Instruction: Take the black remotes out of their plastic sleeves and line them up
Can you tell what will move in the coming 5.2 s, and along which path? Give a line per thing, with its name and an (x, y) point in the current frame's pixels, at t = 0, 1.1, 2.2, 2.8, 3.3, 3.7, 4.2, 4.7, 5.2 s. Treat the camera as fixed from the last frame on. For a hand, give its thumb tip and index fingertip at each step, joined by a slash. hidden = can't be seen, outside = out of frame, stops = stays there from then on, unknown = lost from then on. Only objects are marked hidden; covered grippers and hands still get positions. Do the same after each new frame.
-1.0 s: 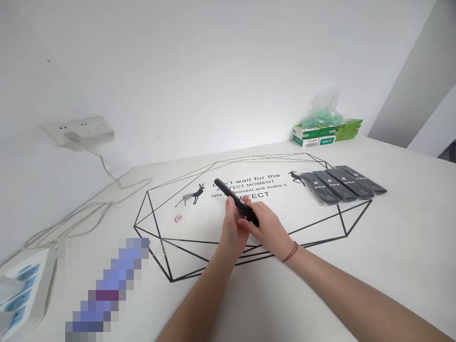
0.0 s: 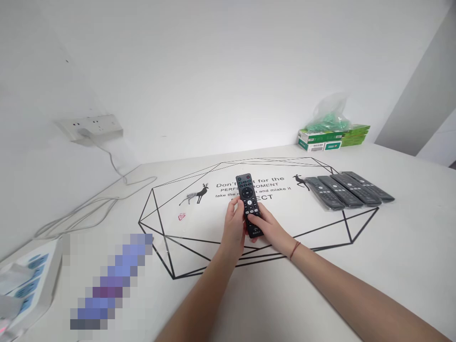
black remote control: (249, 204) (255, 208) (256, 210) (258, 206) (257, 206) (253, 201) (250, 204) (250, 206) (234, 207)
clear plastic sleeve with red logo: (180, 224) (204, 202) (214, 188) (223, 189) (205, 189) (188, 193) (188, 192) (210, 189) (207, 200)
left hand: (246, 199)/(248, 198) (209, 202)/(205, 197) (218, 189)/(213, 183) (236, 195)/(233, 189) (216, 189)/(211, 186) (199, 189)/(194, 188) (198, 189)/(193, 189) (224, 190)/(217, 186) (217, 194)/(220, 192)
right hand: (248, 215)/(245, 211) (248, 223)/(252, 221) (243, 222)/(250, 220) (245, 219)/(252, 216) (246, 217)/(250, 217) (258, 205)/(255, 216) (255, 214)/(259, 201) (255, 216)/(258, 202) (259, 220)/(253, 206)

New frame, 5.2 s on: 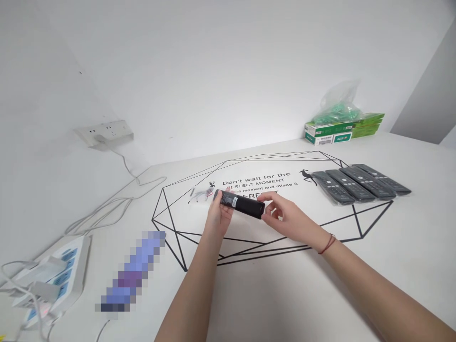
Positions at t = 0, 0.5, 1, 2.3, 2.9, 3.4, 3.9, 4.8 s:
black remote control: (239, 203) (243, 195) (249, 189) (237, 190) (248, 193) (252, 189) (253, 191) (265, 186)
clear plastic sleeve with red logo: (212, 197) (237, 190) (249, 189) (237, 192) (248, 194) (252, 190) (253, 192) (265, 186)
left hand: (222, 191)/(225, 189) (251, 196)/(255, 196) (266, 206)/(268, 197) (250, 202)/(249, 187) (247, 192)/(246, 183) (269, 210)/(255, 182) (264, 212)/(255, 182) (266, 210)/(263, 189)
right hand: (264, 215)/(258, 202) (263, 211)/(258, 200) (267, 209)/(258, 200) (256, 225)/(249, 227) (258, 215)/(257, 220) (265, 206)/(265, 206) (265, 207)/(255, 202) (263, 202)/(261, 196)

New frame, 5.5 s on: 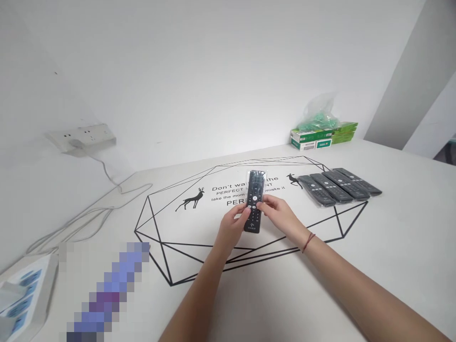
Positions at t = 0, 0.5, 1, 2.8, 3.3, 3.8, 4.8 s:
black remote control: (254, 200) (279, 193) (300, 187) (302, 194) (302, 194) (302, 194) (288, 190)
clear plastic sleeve with red logo: (254, 199) (279, 193) (300, 187) (302, 194) (302, 194) (302, 194) (288, 190)
right hand: (259, 203)/(256, 201) (255, 212)/(247, 205) (253, 212)/(246, 207) (252, 209)/(249, 199) unknown

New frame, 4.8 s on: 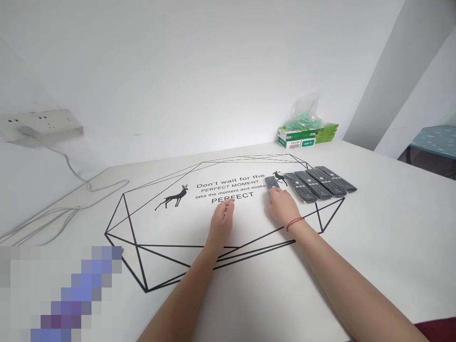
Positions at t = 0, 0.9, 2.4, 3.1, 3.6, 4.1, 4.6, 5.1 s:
black remote control: (273, 187) (217, 199) (219, 203) (208, 198) (214, 212) (204, 226) (219, 211) (221, 210)
clear plastic sleeve with red logo: (273, 187) (216, 199) (218, 203) (208, 199) (199, 193) (163, 195) (76, 187) (164, 223)
left hand: (232, 202)/(236, 201) (220, 196)/(222, 196) (214, 195)/(227, 195) (197, 191)/(207, 181) (198, 189)/(197, 177) (153, 186)/(155, 174) (93, 202)/(65, 187) (186, 219)/(187, 213)
right hand: (272, 204)/(266, 198) (234, 217)/(230, 208) (234, 212)/(238, 208) (235, 203)/(224, 217) (230, 212)/(217, 224) (222, 228)/(212, 233) (233, 212)/(226, 220) (234, 210)/(227, 218)

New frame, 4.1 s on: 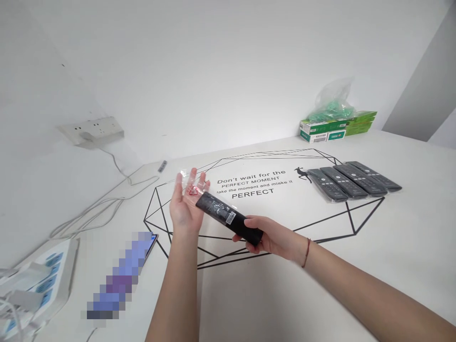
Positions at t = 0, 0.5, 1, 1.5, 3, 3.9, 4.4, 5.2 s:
black remote control: (229, 218) (242, 204) (244, 203) (245, 202) (243, 200) (245, 201) (246, 200) (228, 199)
clear plastic sleeve with red logo: (191, 188) (125, 180) (191, 213) (187, 209) (187, 230) stops
left hand: (182, 179)/(183, 169) (137, 192)/(116, 179) (209, 212)/(210, 205) (206, 206)/(205, 202) (243, 195)/(248, 195) (242, 193)/(252, 193) (242, 194)/(252, 193) (223, 192)/(223, 190)
right hand: (244, 221)/(235, 226) (254, 207)/(247, 214) (256, 205)/(249, 212) (257, 203)/(249, 210) (246, 215)/(249, 211) (250, 204)/(244, 218) (249, 205)/(244, 218) (248, 208)/(250, 220)

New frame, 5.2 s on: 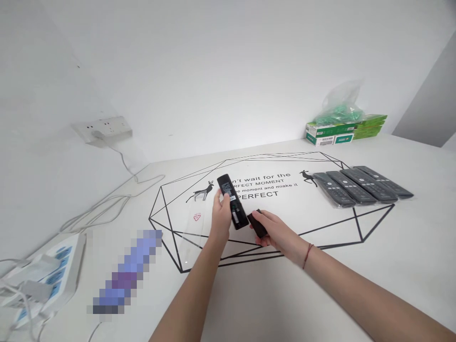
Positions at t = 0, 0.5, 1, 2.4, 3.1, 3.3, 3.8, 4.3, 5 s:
black remote control: (232, 200) (221, 209) (212, 203) (207, 211) (205, 213) (208, 211) (210, 207) stops
black battery cover: (257, 225) (257, 225) (253, 227) (213, 244) (202, 243) (205, 238) stops
black remote in plastic sleeve: (334, 189) (334, 189) (334, 189) (334, 189) (334, 189) (334, 189) (330, 184) (277, 195) (260, 201)
left hand: (227, 193)/(227, 191) (227, 209)/(219, 199) (217, 205)/(212, 200) (212, 205)/(213, 203) (208, 207)/(211, 203) (210, 206)/(211, 202) (237, 205)/(236, 199) unknown
right hand: (252, 210)/(253, 222) (252, 215)/(253, 223) (251, 235)/(250, 216) (220, 270)/(215, 244) (211, 272)/(208, 249) (225, 255)/(221, 236) (326, 197)/(326, 189) (292, 200)/(287, 192) (279, 203)/(280, 224)

